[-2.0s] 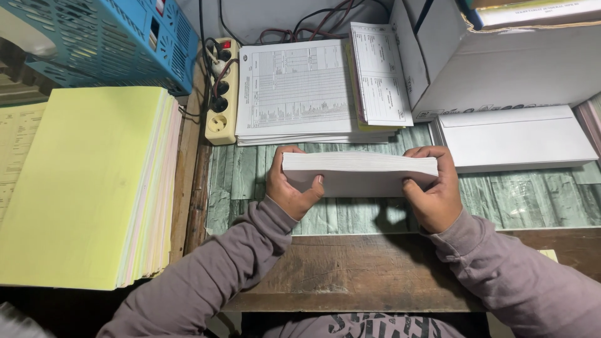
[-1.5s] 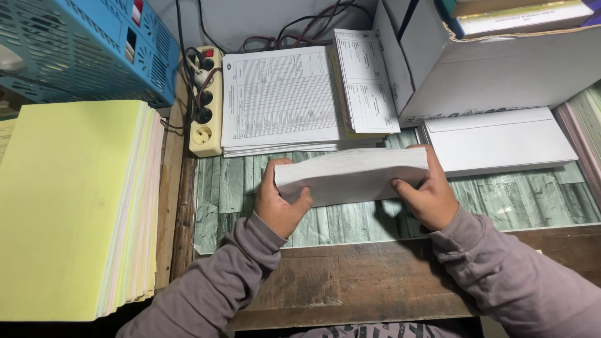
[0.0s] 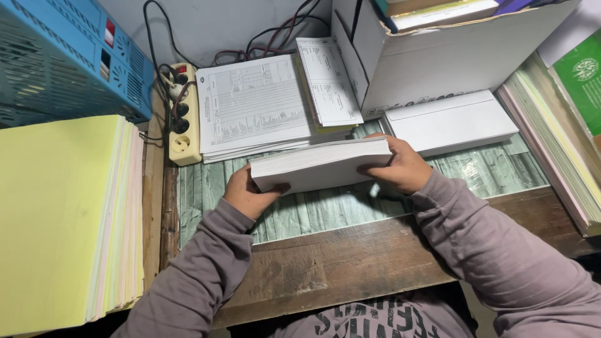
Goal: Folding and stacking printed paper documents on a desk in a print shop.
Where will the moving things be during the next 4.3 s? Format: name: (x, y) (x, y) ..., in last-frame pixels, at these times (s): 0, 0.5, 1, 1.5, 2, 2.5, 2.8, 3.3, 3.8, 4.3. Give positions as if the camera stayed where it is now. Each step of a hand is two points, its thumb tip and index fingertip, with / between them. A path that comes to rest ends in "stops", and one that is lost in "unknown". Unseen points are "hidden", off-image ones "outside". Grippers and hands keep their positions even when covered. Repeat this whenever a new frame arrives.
stack of white envelopes: (321, 166) (322, 166) (322, 166) (322, 167) (322, 176) (322, 176) (322, 177) (319, 174) (318, 178) (322, 156)
left hand: (287, 189)/(277, 168) (279, 186)/(275, 164) (285, 186)/(267, 152) (280, 183)/(264, 146) (284, 181)/(276, 158) (283, 180)/(274, 161) (281, 181)/(276, 166) (279, 177)/(273, 162) (277, 179)/(272, 164) (271, 165)/(245, 150)
right hand: (362, 171)/(357, 147) (361, 173)/(355, 148) (363, 174)/(355, 137) (356, 177)/(351, 151) (355, 179)/(354, 166) (360, 176)/(360, 162) (361, 173)/(361, 158) (360, 168)/(358, 150) (360, 173)/(353, 150) (369, 176)/(375, 147)

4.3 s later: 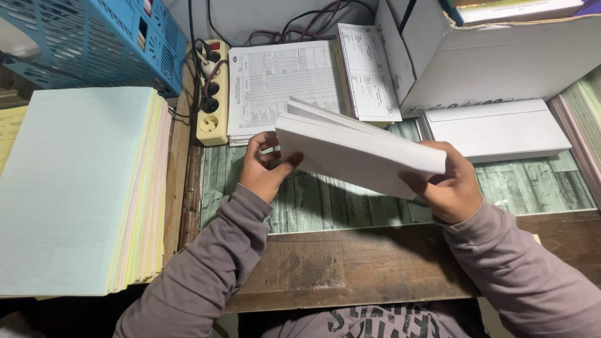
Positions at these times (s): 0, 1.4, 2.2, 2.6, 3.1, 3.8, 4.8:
stack of white envelopes: (357, 152) (360, 158) (357, 159) (355, 159) (356, 159) stops
left hand: (303, 155)/(276, 137) (309, 168)/(301, 148) (335, 181)/(325, 138) (332, 174)/(323, 136) (328, 173)/(323, 138) (314, 169)/(308, 143) (312, 171)/(307, 159)
right hand: (405, 179)/(416, 148) (414, 167)/(422, 136) (408, 170)/(415, 140) (397, 171)/(399, 131) (394, 172)/(390, 139) (400, 166)/(399, 142) (388, 177)/(388, 157)

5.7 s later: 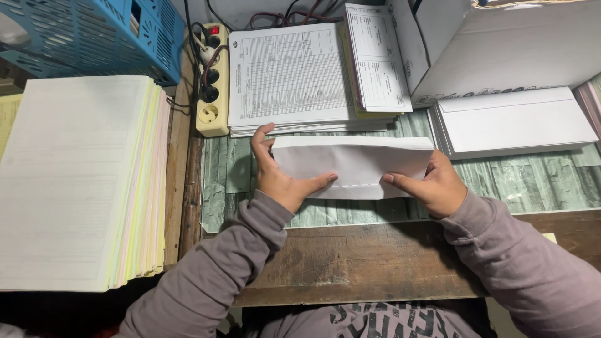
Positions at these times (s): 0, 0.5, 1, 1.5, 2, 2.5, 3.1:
left hand: (332, 175)/(264, 125) (326, 165)/(255, 108) (310, 174)/(304, 154) (305, 178)/(301, 157) (313, 180)/(313, 154) (316, 182)/(318, 160) (310, 176)/(315, 160)
right hand: (384, 177)/(392, 155) (387, 177)/(394, 153) (396, 171)/(401, 152) (401, 171)/(403, 154) (395, 176)/(392, 146) (393, 179)/(387, 157) (396, 173)/(386, 156)

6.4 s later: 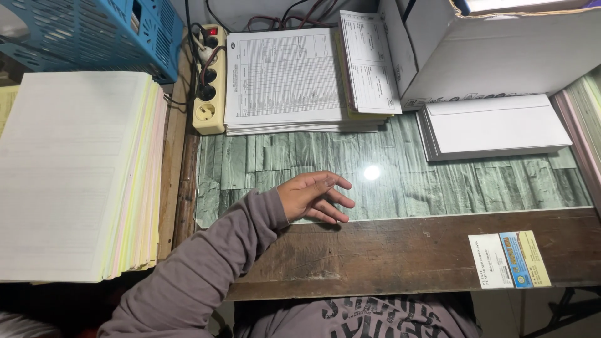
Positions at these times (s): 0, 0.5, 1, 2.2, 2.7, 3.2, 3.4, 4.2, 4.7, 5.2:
creased white printed form: (370, 62) (370, 62) (370, 62) (356, 107) (315, 154) (319, 159) (317, 158) (334, 166) (334, 158) (341, 186)
left hand: (332, 180)/(349, 187) (334, 181)/(350, 187) (337, 184)/(349, 189) (329, 179)/(337, 169) (319, 162)/(317, 154) (305, 143)/(315, 146) (310, 138)/(301, 138) (327, 175)/(306, 134) (293, 161)/(280, 119) (308, 172)/(301, 136)

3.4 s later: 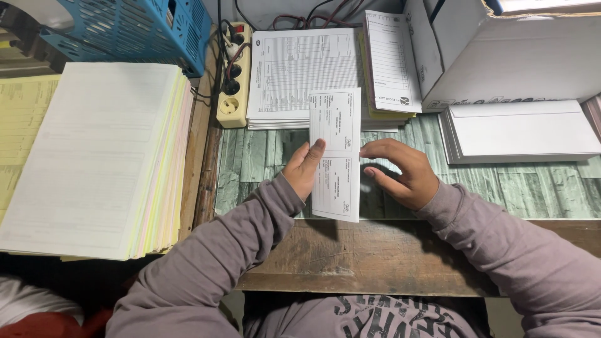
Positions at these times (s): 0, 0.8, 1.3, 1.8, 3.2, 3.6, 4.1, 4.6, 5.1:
creased white printed form: (335, 154) (352, 163) (352, 155) (358, 183) (368, 166) (352, 179) (351, 186) (355, 189) (358, 195)
left hand: (330, 133)/(319, 134) (345, 171)/(325, 130) (311, 156)/(300, 114) (326, 167)/(320, 132) (324, 171)/(331, 175) (326, 169)/(299, 116) (321, 183)/(301, 128) (347, 216)/(360, 187) (350, 220)/(351, 188)
right hand: (364, 164)/(359, 152) (371, 159)/(371, 160) (388, 165)/(385, 167) (399, 187)/(414, 195) (419, 164)/(424, 172) (406, 183)/(411, 115) (410, 200)/(394, 156) (391, 192)/(370, 177) (352, 217)/(339, 177)

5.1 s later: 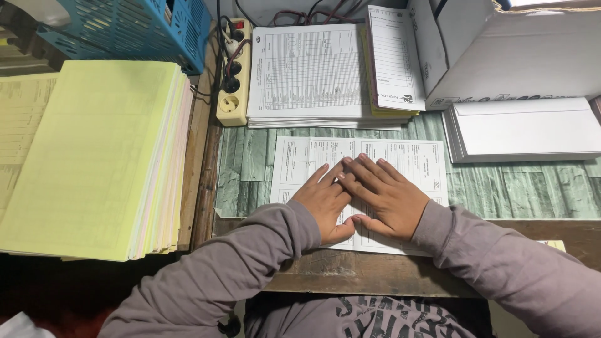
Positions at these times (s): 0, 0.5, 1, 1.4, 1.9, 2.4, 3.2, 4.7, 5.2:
left hand: (351, 220)/(352, 187) (334, 204)/(316, 149) (324, 226)/(293, 169) (349, 235)/(320, 166) (372, 230)/(367, 164) (321, 230)/(303, 161) (329, 219)/(308, 149) (314, 206)/(299, 144) (342, 228)/(334, 160)
right hand: (352, 218)/(339, 176) (378, 204)/(389, 150) (392, 214)/(399, 160) (393, 214)/(399, 160) (400, 206)/(400, 159) (402, 204)/(381, 177) (385, 204)/(386, 155) (380, 187)/(396, 140) (354, 218)/(359, 157)

